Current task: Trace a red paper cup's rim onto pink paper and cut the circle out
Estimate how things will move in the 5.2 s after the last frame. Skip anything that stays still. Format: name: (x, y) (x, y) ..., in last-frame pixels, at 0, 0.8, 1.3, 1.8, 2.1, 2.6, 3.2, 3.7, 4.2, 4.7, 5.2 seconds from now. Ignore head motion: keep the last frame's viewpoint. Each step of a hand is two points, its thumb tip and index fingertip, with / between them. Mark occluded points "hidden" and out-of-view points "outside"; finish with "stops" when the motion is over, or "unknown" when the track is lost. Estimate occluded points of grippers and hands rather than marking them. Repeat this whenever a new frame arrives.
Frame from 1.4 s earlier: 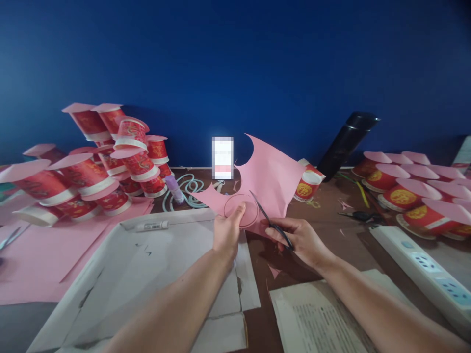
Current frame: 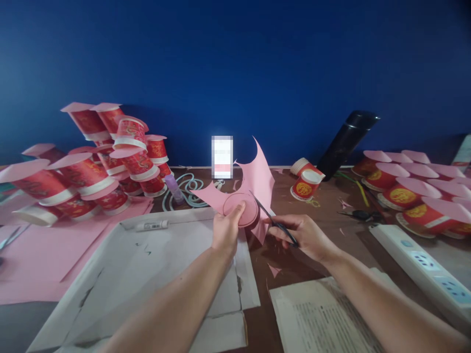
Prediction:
pink paper sheet with cutouts: (255, 189) (253, 191) (252, 193) (253, 194) (254, 196) (262, 196) (264, 198) stops
left hand: (244, 201)/(243, 208) (246, 201)/(245, 207) (245, 201)/(244, 207) (245, 201)/(244, 204) (247, 202)/(246, 203) (252, 204)/(250, 205) stops

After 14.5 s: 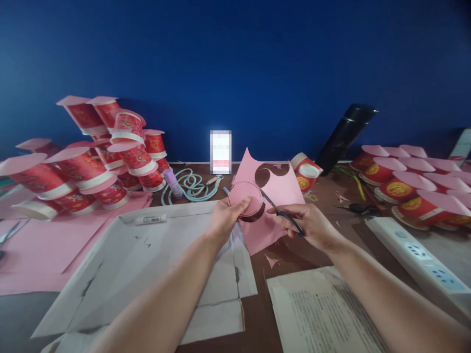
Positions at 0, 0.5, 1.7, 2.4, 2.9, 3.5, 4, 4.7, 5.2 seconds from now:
pink paper sheet with cutouts: (270, 203) (270, 211) (269, 210) (272, 211) (272, 211) (272, 212) (271, 212) (271, 214) (271, 216)
left hand: (253, 197)/(251, 199) (252, 196)/(249, 199) (251, 195)/(248, 197) (257, 200)/(254, 203) (256, 199)/(253, 203) (255, 199)/(252, 202) (255, 199)/(251, 201) (250, 197)/(246, 204) (248, 195)/(241, 204)

